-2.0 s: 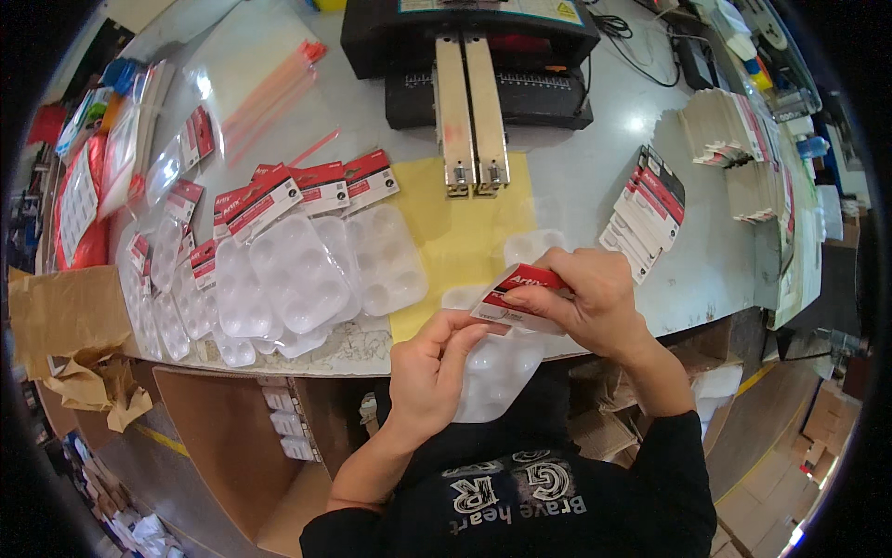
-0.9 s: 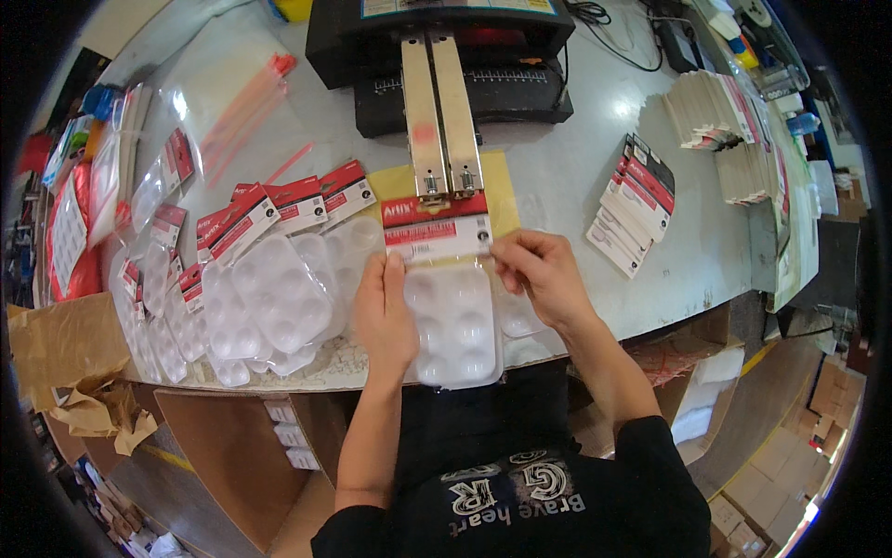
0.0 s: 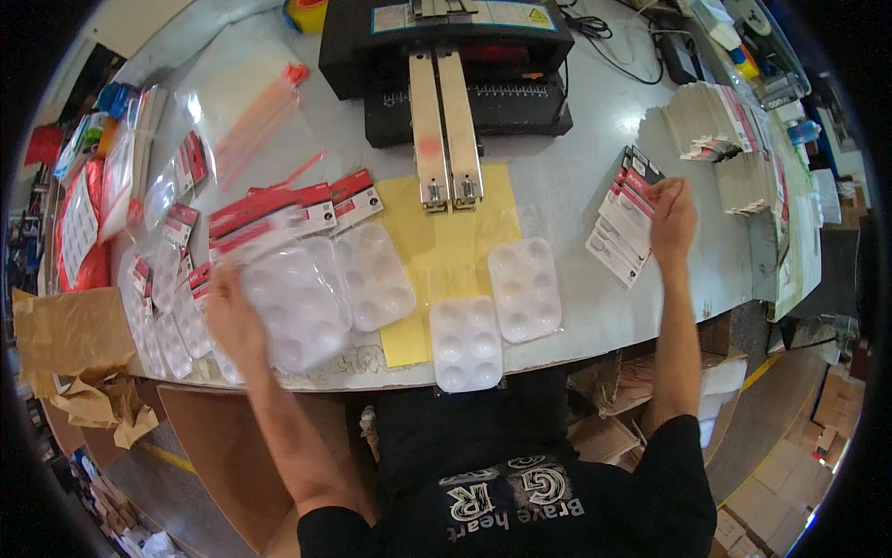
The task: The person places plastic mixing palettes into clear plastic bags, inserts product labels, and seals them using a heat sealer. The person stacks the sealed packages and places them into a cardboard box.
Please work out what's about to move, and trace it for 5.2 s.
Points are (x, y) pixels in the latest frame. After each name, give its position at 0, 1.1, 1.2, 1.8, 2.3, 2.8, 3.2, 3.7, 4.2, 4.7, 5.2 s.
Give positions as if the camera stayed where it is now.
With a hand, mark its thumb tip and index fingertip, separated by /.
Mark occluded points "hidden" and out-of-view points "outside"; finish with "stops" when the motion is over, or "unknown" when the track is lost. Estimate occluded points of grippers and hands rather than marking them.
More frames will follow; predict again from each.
white plastic palette in clear sleeve: (290, 303) (255, 299) (255, 299) (255, 299) (255, 299) (255, 299) (255, 299) hidden hidden hidden hidden
white plastic palette in clear sleeve: (466, 343) (479, 371) (473, 376) (452, 365) (452, 361) (449, 302) (446, 284) (247, 299) stops
white plastic palette in clear sleeve: (524, 289) (524, 289) (524, 289) (524, 289) (524, 289) (524, 289) (524, 289) (524, 289) (497, 344) (478, 378) (458, 367)
red and white Artix header label: (638, 195) (497, 294) (493, 307) (450, 283) (444, 275) (436, 213) (432, 194) (225, 228) stops
red and white Artix header label: hidden hidden hidden hidden hidden hidden hidden (633, 197) (647, 214) (504, 297) (458, 278)
left hand: (244, 256)/(245, 256) (460, 335)/(468, 321) (455, 334)/(464, 329) (400, 308)/(420, 311) (397, 298)/(414, 310) (392, 233)/(405, 253) (392, 227)/(407, 236) (460, 270)/(432, 255) (475, 293)/(479, 283) (459, 333)/(469, 328) (417, 311)/(428, 309)
right hand: (648, 182)/(649, 180) (490, 313)/(498, 280) (482, 320)/(495, 296) (502, 309)/(496, 308) (500, 297)/(502, 316) (493, 225)/(489, 245) (494, 215)/(485, 229) (623, 218)/(646, 159) (604, 247)/(629, 196) (494, 317)/(508, 289) (511, 287)/(517, 278)

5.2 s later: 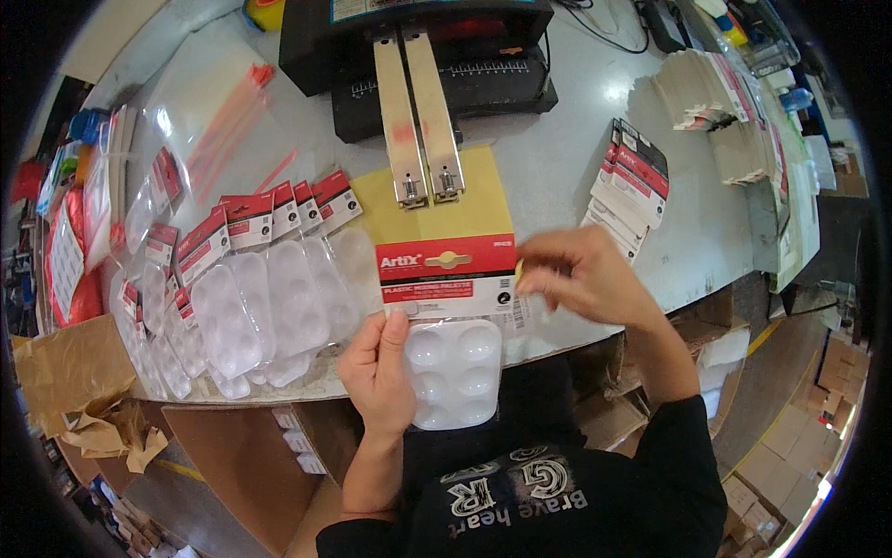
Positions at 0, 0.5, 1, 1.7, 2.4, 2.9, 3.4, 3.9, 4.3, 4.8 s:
white plastic palette in clear sleeve: (453, 372) (460, 367) (438, 323) (431, 317) (261, 298) (297, 329) hidden hidden hidden hidden
red and white Artix header label: (446, 276) (445, 268) (419, 225) (412, 215) (233, 219) (270, 222) hidden hidden hidden hidden
stack of packaged palettes with red labels: (279, 286) (279, 286) (279, 286) (279, 286) (276, 274) (287, 278) (302, 309) (306, 304) (293, 318) (304, 327)
left hand: (405, 315)/(416, 312) (397, 309)/(413, 304) (373, 254)/(394, 267) (407, 261)/(398, 252) (280, 296)/(243, 282) (303, 327)/(234, 291) (337, 405)/(237, 324) (368, 373)/(320, 329) (369, 380)/(318, 337) (335, 379)/(280, 349)
right hand: (502, 283)/(508, 271) (511, 292)/(508, 307) (480, 237)/(476, 252) (474, 225)/(468, 243) (289, 270)/(311, 253) (337, 324)/(338, 253) (392, 394)/(363, 278) (371, 357)/(369, 274) (346, 358)/(353, 280) (374, 336)/(414, 265)

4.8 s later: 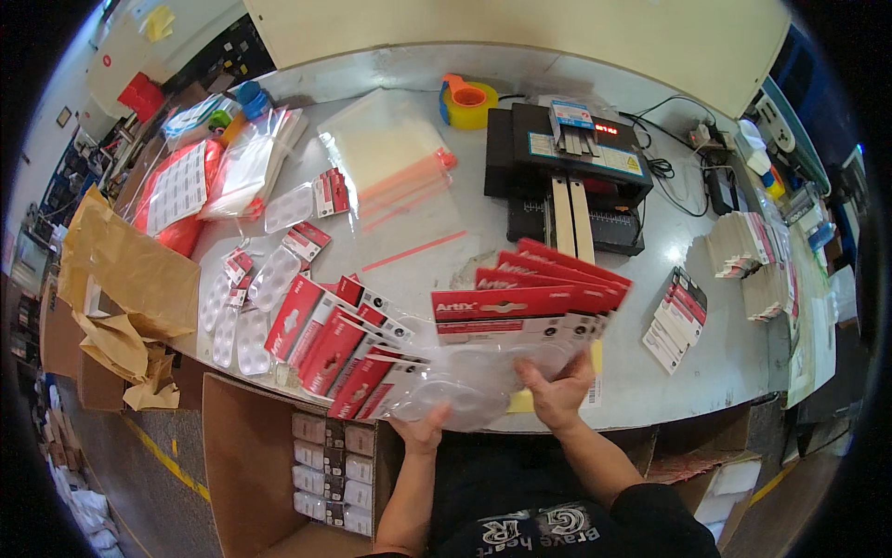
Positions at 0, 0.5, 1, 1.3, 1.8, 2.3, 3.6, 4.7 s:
stack of packaged palettes with red labels: (453, 349) (429, 361) (434, 339) (451, 345) (449, 337) (474, 327) (478, 351) (312, 345)
single packaged palette with red label: (325, 348) (325, 348) (325, 348) (325, 348) (325, 348) (325, 348) (390, 318) hidden
single packaged palette with red label: (365, 350) (365, 350) (365, 350) (365, 350) (365, 350) (365, 350) (401, 302) hidden
left hand: (438, 407)/(394, 370) (434, 439)/(448, 405) unknown
right hand: (517, 363)/(558, 322) (489, 379)/(514, 329) (491, 446)/(512, 297) (491, 417)/(493, 290) (482, 397)/(479, 307) (486, 390)/(472, 335) (517, 421)/(487, 367) (325, 395)/(317, 322)

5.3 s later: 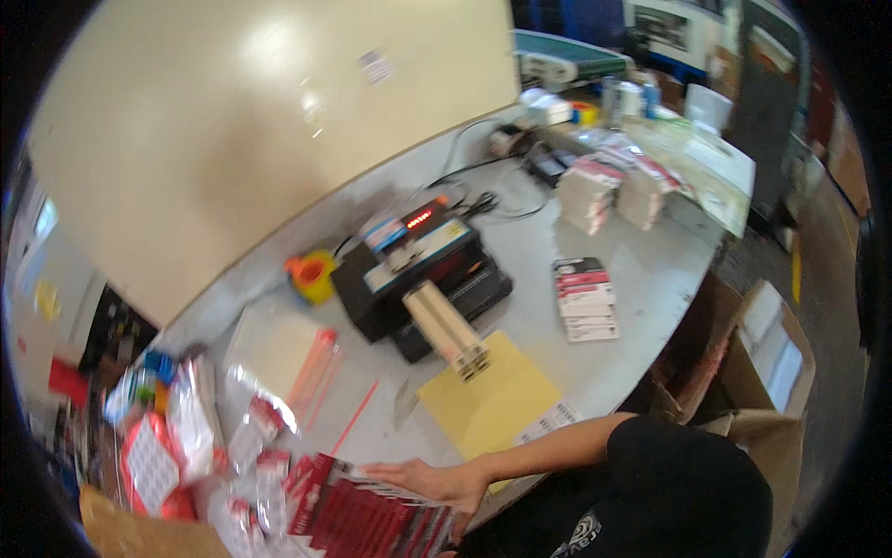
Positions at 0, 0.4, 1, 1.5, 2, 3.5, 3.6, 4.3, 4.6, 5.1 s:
stack of packaged palettes with red labels: (374, 513) (380, 484) (401, 519) (422, 538) (414, 556) outside outside hidden hidden hidden
clear plastic bag with red adhesive strip: (309, 384) (309, 384) (309, 384) (309, 384) (309, 384) (309, 384) (309, 384) (310, 386) (343, 415) (366, 429)
left hand: (423, 497)/(369, 470) (446, 454)/(399, 432) (444, 521)/(402, 496) (454, 536)/(408, 509) (448, 544)/(402, 515) unknown
right hand: (463, 544)/(373, 478) (474, 526)/(394, 455) outside/(416, 485) outside/(498, 546) outside outside/(476, 534) outside/(476, 533) (358, 422)/(342, 410) (402, 433)/(397, 433) (397, 432)/(396, 430)

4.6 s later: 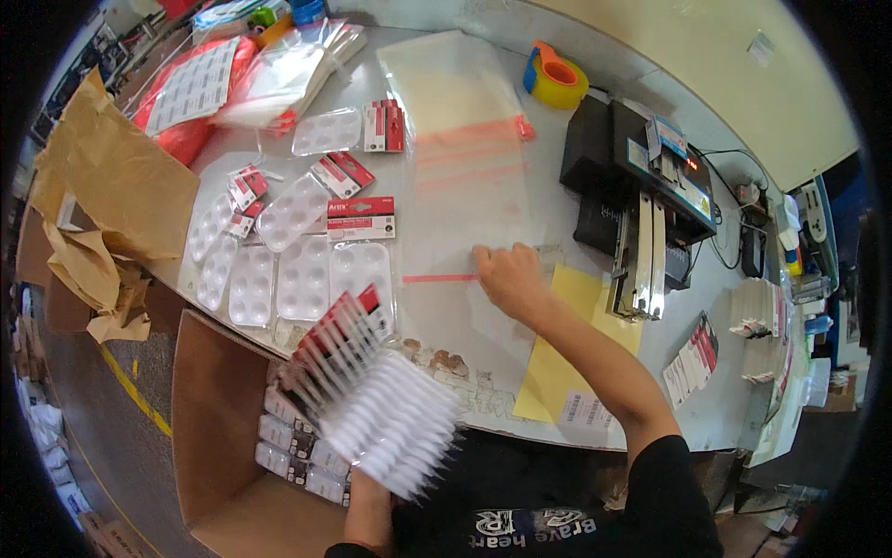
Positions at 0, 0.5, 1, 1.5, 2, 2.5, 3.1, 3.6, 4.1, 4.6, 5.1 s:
stack of packaged palettes with red labels: hidden hidden (516, 463) (516, 469) (493, 464) (493, 466) (487, 458) (479, 456) (474, 457) (452, 471) (484, 459)
clear plastic bag with red adhesive strip: (460, 202) (471, 243) (514, 335) (513, 363) (543, 346) (511, 342) (521, 343) (516, 331) (505, 342) (489, 369) (544, 367)
right hand: (493, 275)/(489, 271) (504, 276)/(504, 273) (534, 369)/(530, 362) (548, 419)/(543, 411) (510, 416)/(511, 408) (481, 416)/(483, 407) (531, 450)/(520, 435) (487, 487)/(479, 473) (543, 419)/(546, 403) (506, 456)/(506, 436) (529, 475)/(544, 454)

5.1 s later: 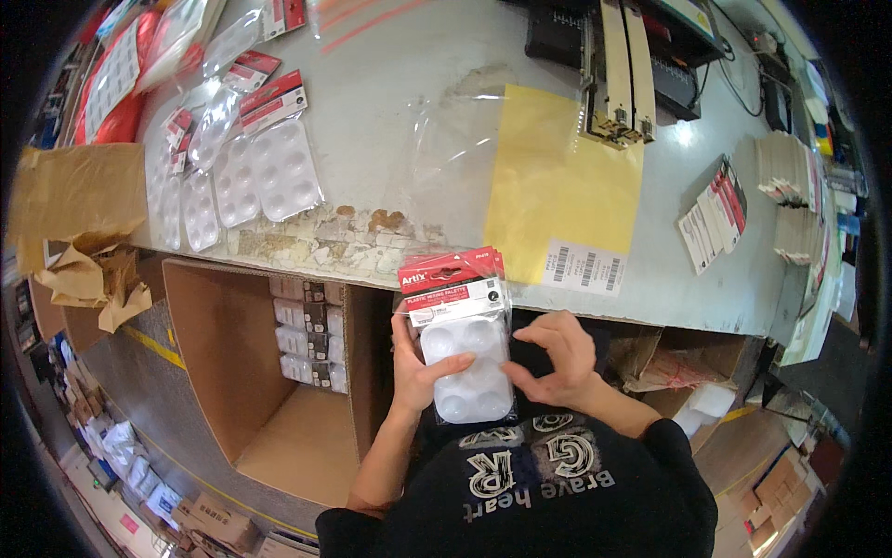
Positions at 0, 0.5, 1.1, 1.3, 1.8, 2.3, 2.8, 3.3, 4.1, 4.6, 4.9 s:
stack of packaged palettes with red labels: (460, 335) (466, 331) (471, 334) (471, 333) (474, 334) (464, 332) (506, 334) (622, 293) (612, 213) (555, 189) (545, 179)
clear plastic bag with red adhesive strip: (477, 209) (468, 217) (477, 218) (477, 222) (471, 239) (452, 230) (519, 312) (724, 223) (686, 129) (591, 131) (556, 137)
left hand: (469, 355)/(420, 296) (477, 357)/(435, 312) (485, 361)/(435, 309) (482, 362)/(434, 309) (483, 362)/(442, 305) (477, 368)/(443, 309) (508, 407)/(422, 295) (574, 442)/(458, 279) (567, 359)/(475, 228) (520, 281)/(437, 221) (507, 298)/(440, 212)
right hand: (510, 355)/(519, 328) (495, 389)/(486, 380) (474, 335)/(468, 318) (456, 333)/(452, 322) (511, 350)/(529, 336) (492, 334)/(483, 304) (509, 392)/(492, 327) (641, 359)/(604, 238) (630, 301)/(608, 222) (515, 285)/(529, 226) (506, 279)/(514, 217)

